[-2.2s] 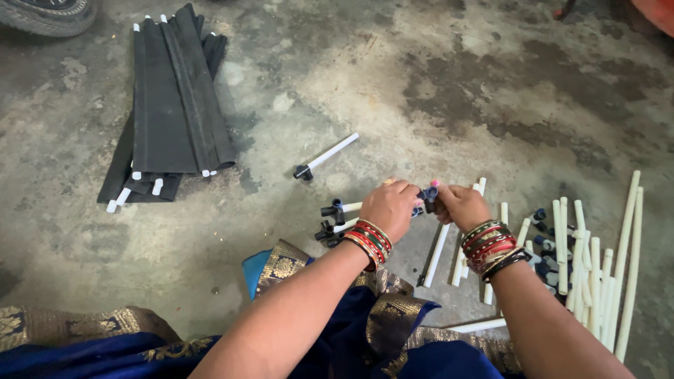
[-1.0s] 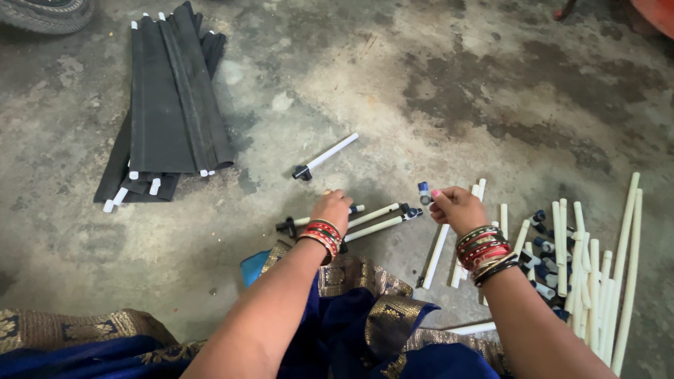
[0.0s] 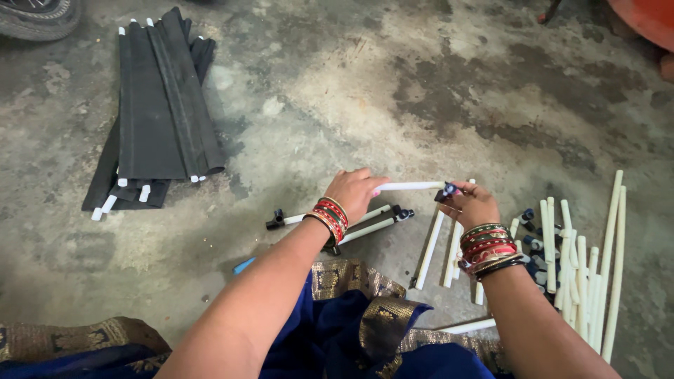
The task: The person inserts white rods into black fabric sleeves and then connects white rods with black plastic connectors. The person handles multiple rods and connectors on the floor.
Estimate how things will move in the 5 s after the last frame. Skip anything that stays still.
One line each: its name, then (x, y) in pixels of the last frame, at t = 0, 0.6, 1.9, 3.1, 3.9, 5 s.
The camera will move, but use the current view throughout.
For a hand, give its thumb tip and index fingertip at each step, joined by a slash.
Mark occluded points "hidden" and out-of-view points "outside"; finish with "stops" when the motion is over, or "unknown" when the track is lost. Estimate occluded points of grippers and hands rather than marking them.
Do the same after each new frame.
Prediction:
blue and black connector: (445, 192) (447, 186) (445, 190) (437, 198) (439, 196) (491, 244)
right hand: (455, 194)/(452, 186) (458, 184)/(452, 202) (454, 188)/(449, 204) (453, 188)/(448, 200) (448, 193)/(444, 186) (498, 247)/(506, 242)

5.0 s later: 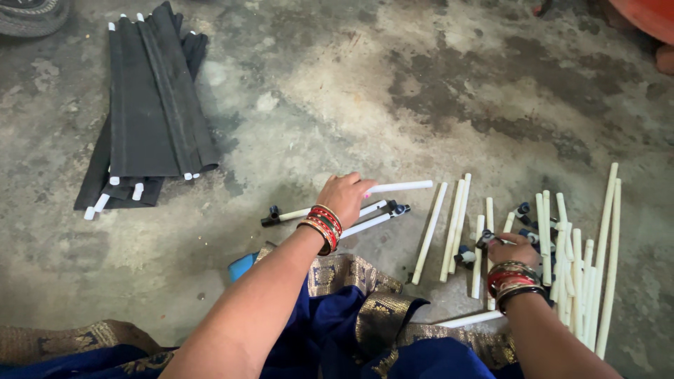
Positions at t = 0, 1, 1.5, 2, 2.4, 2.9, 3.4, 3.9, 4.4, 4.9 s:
white rod with black connector: (390, 187) (395, 195) (395, 195) (397, 193) (397, 189) (399, 186) (402, 176) (401, 184) (397, 188) (402, 191)
blue and black connector: (487, 239) (470, 228) stops
white and black connector: hidden hidden (501, 224) (462, 183) (448, 180) (449, 177) (453, 172) (445, 188) stops
left hand: (360, 193)/(375, 186) (369, 201)/(380, 193) (366, 201)/(380, 194) (370, 201)/(383, 191) (373, 197)/(384, 189) (372, 194)/(383, 185) (369, 187)/(388, 176) (369, 188)/(388, 180) (372, 192)/(388, 185) (367, 190)/(387, 186)
right hand: (493, 243)/(501, 238) (503, 252)/(498, 232) (508, 231)/(509, 225) (472, 193)/(469, 188) (457, 186)/(451, 191) (453, 181)/(442, 187) (456, 175)/(442, 179) (445, 185)/(437, 199) (455, 181)/(449, 179) (455, 180)/(448, 203)

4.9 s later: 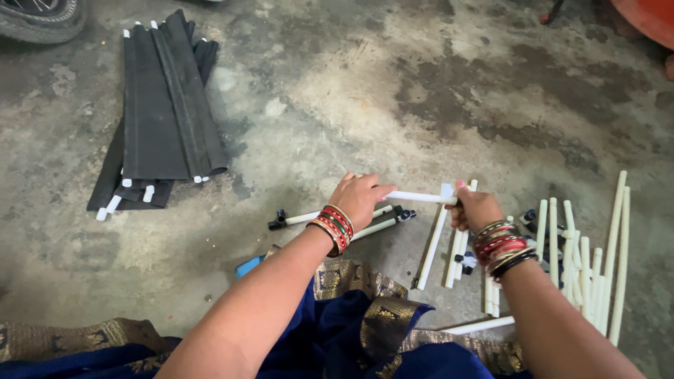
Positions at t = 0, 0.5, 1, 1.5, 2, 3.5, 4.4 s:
white rod with black connector: (406, 196) (407, 190) (397, 186) (397, 197) (399, 229) (385, 229) (385, 229)
white and black connector: (449, 196) (450, 194) (440, 187) (440, 189) (443, 219) (421, 215) (421, 215)
white rod with black connector: (377, 213) (377, 213) (377, 213) (369, 213) (363, 213) (388, 194) (405, 195)
white and blue connector: hidden hidden hidden hidden hidden (501, 218) (454, 190)
left hand: (372, 194)/(392, 190) (374, 195)/(392, 188) (367, 192)/(386, 186) (379, 204)/(388, 197) (351, 226)/(362, 218) (373, 207)/(380, 199) (388, 207)/(399, 195)
right hand: (460, 184)/(452, 207) (460, 181)/(455, 190) (451, 183)/(442, 187) (450, 185)/(446, 196) (452, 214)/(445, 222) (500, 228)/(508, 220) (460, 195)/(461, 185)

